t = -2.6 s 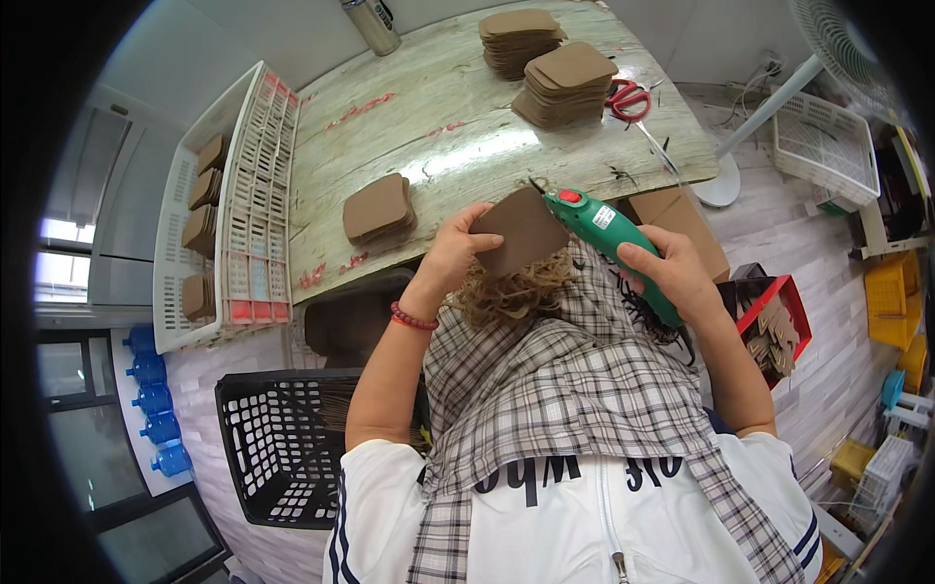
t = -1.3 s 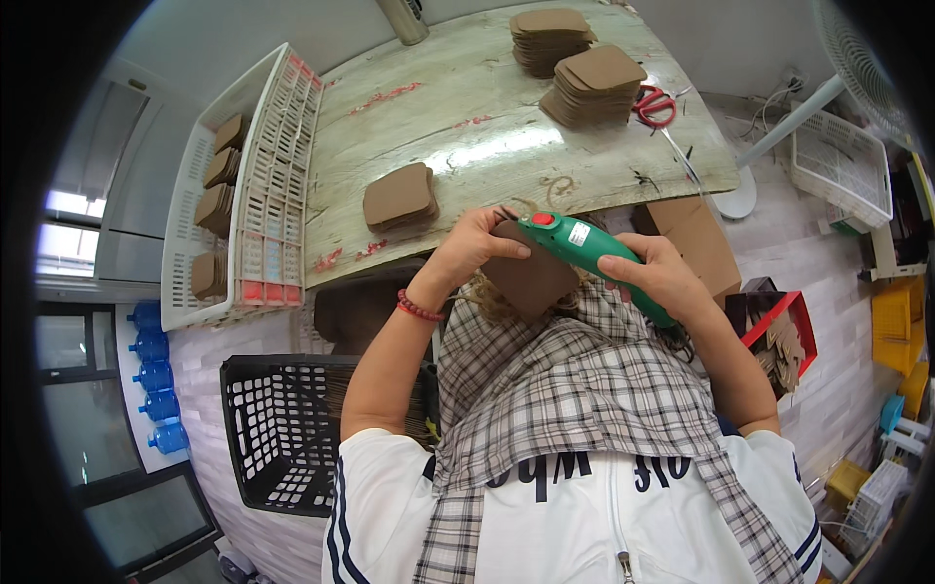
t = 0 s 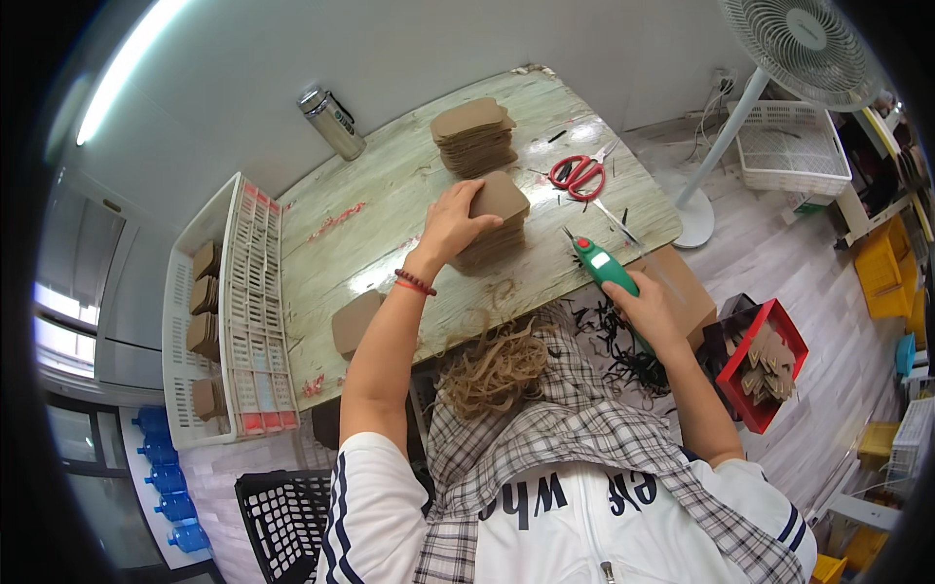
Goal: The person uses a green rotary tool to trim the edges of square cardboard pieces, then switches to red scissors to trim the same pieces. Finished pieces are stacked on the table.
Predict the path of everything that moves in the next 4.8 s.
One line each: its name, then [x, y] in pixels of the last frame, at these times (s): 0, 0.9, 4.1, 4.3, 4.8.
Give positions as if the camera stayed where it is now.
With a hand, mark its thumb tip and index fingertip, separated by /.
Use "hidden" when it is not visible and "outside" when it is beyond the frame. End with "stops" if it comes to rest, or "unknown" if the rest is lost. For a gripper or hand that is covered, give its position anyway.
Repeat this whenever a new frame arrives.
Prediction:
green electric trimming tool: [606, 269] [556, 225] [551, 232] stops
brown square cardboard piece: [497, 199] [476, 216] [463, 216] stops
left hand: [497, 221]/[482, 181] [472, 224]/[448, 206] [174, 582]/[127, 534] [365, 275]/[381, 263] [438, 364]/[415, 346]
right hand: [607, 287]/[616, 284] [551, 244]/[564, 214] unknown

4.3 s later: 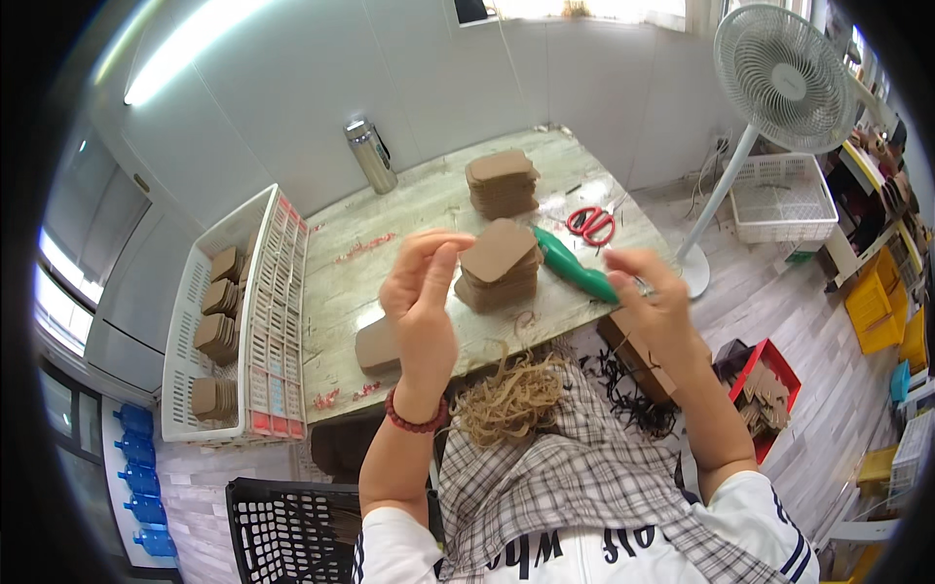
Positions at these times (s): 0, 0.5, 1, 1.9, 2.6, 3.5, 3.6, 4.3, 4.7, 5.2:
green electric trimming tool: [570, 267] [570, 267] [570, 267] [570, 267] [570, 267] [570, 267] [570, 267] [568, 265] [601, 306] [579, 348]
brown square cardboard piece: [498, 248] [498, 248] [498, 248] [498, 248] [498, 248] [498, 248] [498, 248] [507, 253] [479, 245] [459, 286]
tangle of brown trimmings: [508, 400] [508, 400] [502, 406] [526, 413] [522, 425] stops
left hand: [454, 254]/[468, 248] [466, 379]/[444, 361] [539, 419]/[521, 363] [545, 426]/[556, 402] [555, 430]/[553, 427] [466, 397]/[470, 389] [426, 348]/[425, 340] [494, 265]/[478, 245] [472, 259]/[463, 258] [466, 299]/[452, 285]
right hand: [633, 285]/[623, 258] [566, 360]/[574, 335] [532, 394]/[537, 382] [580, 413]/[576, 395] [585, 395]/[581, 385] [592, 315]/[590, 297] [589, 280]/[591, 256] [571, 282]/[585, 261] [605, 321]/[607, 321] [583, 371]/[584, 354]

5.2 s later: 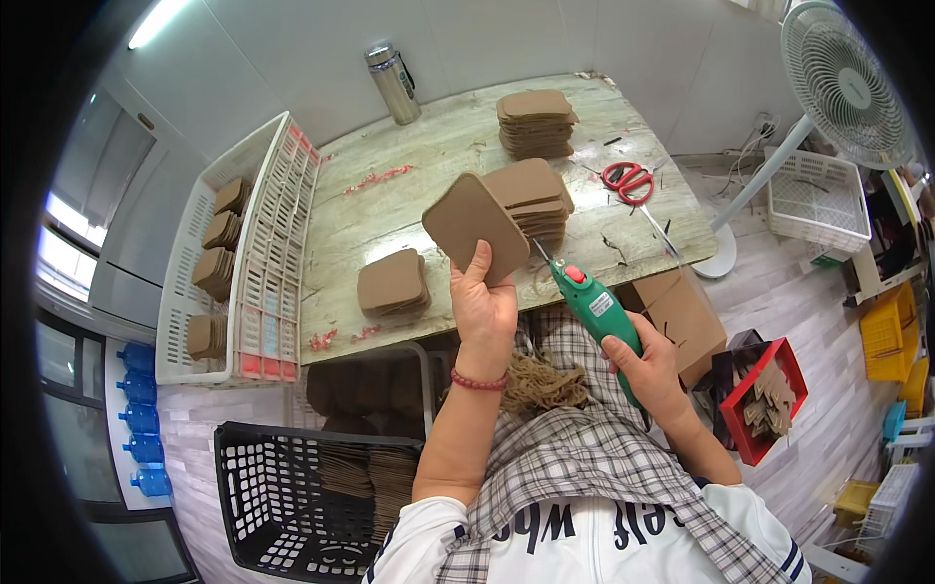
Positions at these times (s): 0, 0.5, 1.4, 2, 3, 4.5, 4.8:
green electric trimming tool: [602, 314] [603, 310] [633, 315] [608, 328] [593, 351] [613, 339] [620, 322]
brown square cardboard piece: [475, 228] [495, 237] [519, 274] [529, 322] [497, 343] [396, 276] [396, 276]
brown square cardboard piece: [526, 182] [526, 182] [526, 182] [526, 182] [526, 182] [525, 183] [511, 160]
left hand: [481, 243]/[467, 225] [504, 251]/[489, 232] [510, 292]/[510, 267] [517, 338]/[523, 309] [489, 333]/[488, 319] [507, 194]/[490, 170] [493, 178]/[477, 173]
right hand: [604, 341]/[606, 320] [604, 340]/[608, 317] [641, 344]/[638, 325] [620, 357]/[617, 336] [610, 375]/[606, 361] [616, 355]/[614, 350] [624, 342]/[621, 335]

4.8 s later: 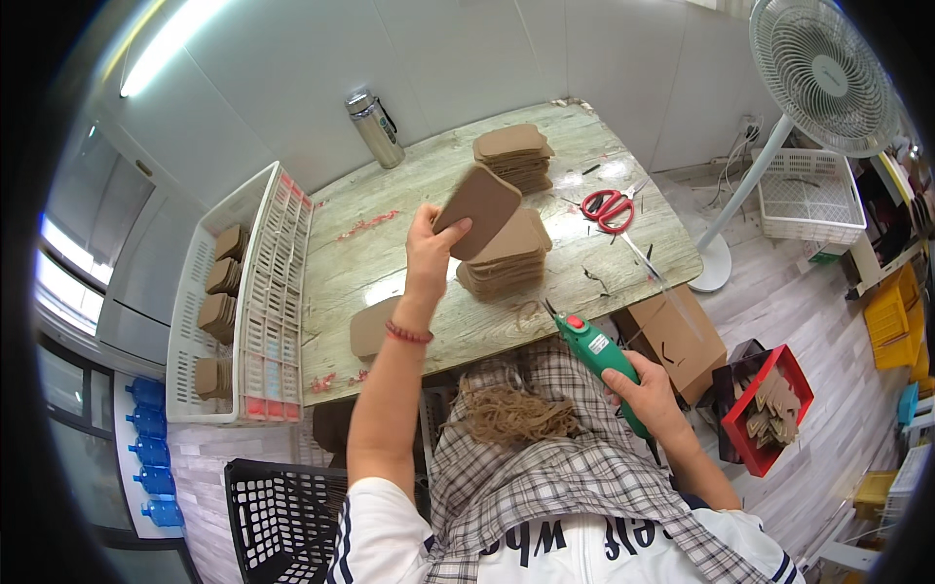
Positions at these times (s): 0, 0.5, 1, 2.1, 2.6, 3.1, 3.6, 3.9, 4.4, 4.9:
green electric trimming tool: [602, 355] [603, 336] [609, 320] [602, 379] [595, 376] [587, 393] [569, 389] [567, 366] [584, 368] [588, 363]
brown square cardboard piece: [476, 210] [487, 245] [523, 272] [505, 348] [503, 375] [485, 382] [501, 401] [447, 365] [378, 327] [378, 327]
brown square cardboard piece: [516, 237] [516, 237] [516, 237] [516, 237] [516, 237] [516, 237] [516, 237] [516, 237] [516, 237] [498, 252]
left hand: [468, 224]/[453, 220] [491, 262]/[482, 243] [529, 289]/[519, 265] [495, 361]/[498, 338] [492, 375]/[493, 354] [477, 367]/[469, 352] [501, 392]/[502, 361] [427, 351]/[421, 315] [441, 254]/[427, 224] [481, 250]/[460, 237]
right hand: [605, 375]/[604, 367] [603, 365]/[606, 346] [609, 349]/[613, 330] [612, 406]/[612, 383] [609, 401]/[603, 387] [603, 416]/[598, 400] [583, 411]/[579, 398] [578, 388]/[576, 380] [589, 388]/[588, 380] [594, 384]/[593, 376]

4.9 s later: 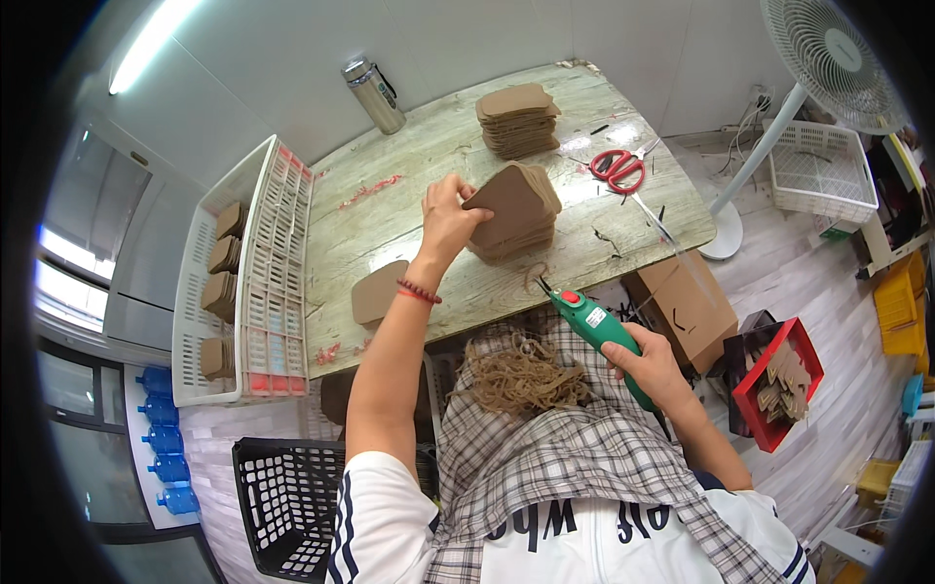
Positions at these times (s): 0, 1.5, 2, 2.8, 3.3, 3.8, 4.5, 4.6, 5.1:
green electric trimming tool: [600, 327] [612, 298] [615, 339] [593, 344] [583, 356] [556, 354] [592, 332] [596, 337] [607, 316]
brown square cardboard piece: [504, 206] [524, 280] [509, 311] [480, 340] [487, 352] [501, 373] [382, 292] stops
brown square cardboard piece: hidden [507, 200] [507, 200] [507, 200] [507, 200] [507, 200] [507, 200] [512, 198] [480, 223]
left hand: [487, 211]/[465, 198] [534, 299]/[518, 271] [498, 328]/[500, 293] [473, 333]/[462, 318] [483, 339]/[477, 324] [504, 365]/[506, 334] [472, 214]/[453, 187] [493, 213]/[474, 188] [481, 233]/[470, 226]
right hand: [606, 349]/[605, 341] [619, 327]/[615, 315] [629, 368]/[628, 346] [608, 366]/[604, 360] [601, 377]/[597, 367] [571, 374]/[568, 362] [601, 353]/[601, 347] [603, 356]/[603, 350] [609, 344]/[609, 330]

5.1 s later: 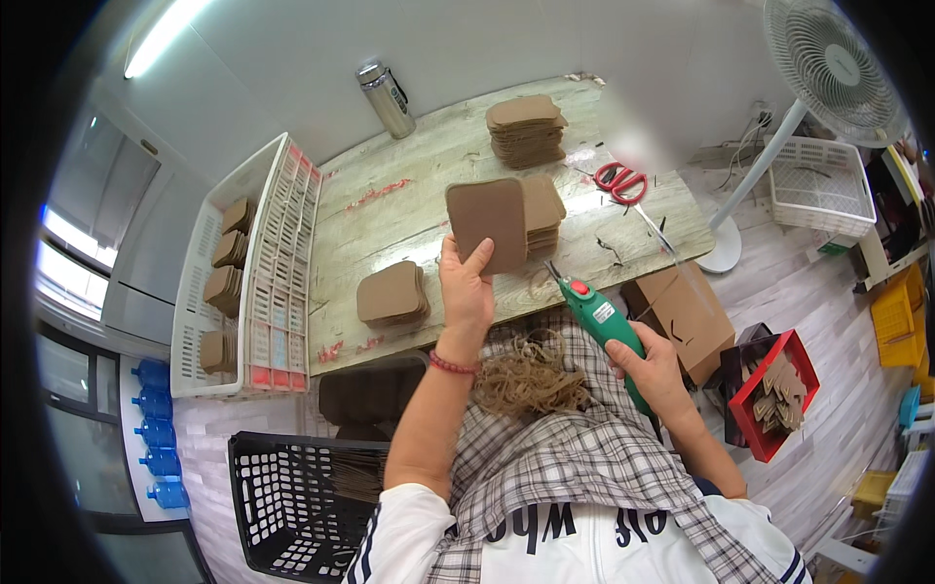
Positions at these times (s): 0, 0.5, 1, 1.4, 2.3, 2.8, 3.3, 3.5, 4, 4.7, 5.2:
green electric trimming tool: [606, 321] [598, 317] [610, 293] [623, 321] [599, 343] [593, 358] [570, 361] [557, 345] [594, 342] [604, 330] [595, 321]
brown square cardboard piece: [486, 226] [490, 243] [530, 273] [519, 291] [509, 341] [490, 350] [500, 375] [478, 361] [381, 291] stops
brown square cardboard piece: [541, 203] [541, 203] [541, 203] [541, 203] [541, 203] [541, 203] [541, 203] [541, 203] [541, 203] [489, 218] [469, 258]
left hand: [485, 238]/[475, 231] [498, 258]/[488, 238] [536, 287]/[525, 265] [511, 305]/[509, 277] [494, 342]/[490, 321] [482, 338]/[475, 321] [500, 370]/[505, 329] [458, 342]/[454, 296] [455, 228]/[437, 195] [480, 230]/[468, 227] [495, 265]/[479, 247]
right hand: [608, 347]/[608, 335] [603, 344]/[603, 327] [613, 323]/[613, 313] [634, 349]/[631, 338] [613, 367]/[610, 358] [611, 381]/[606, 371] [583, 383]/[580, 371] [571, 371]/[568, 358] [601, 362]/[600, 353] [611, 353]/[609, 344] [599, 349]/[600, 334]

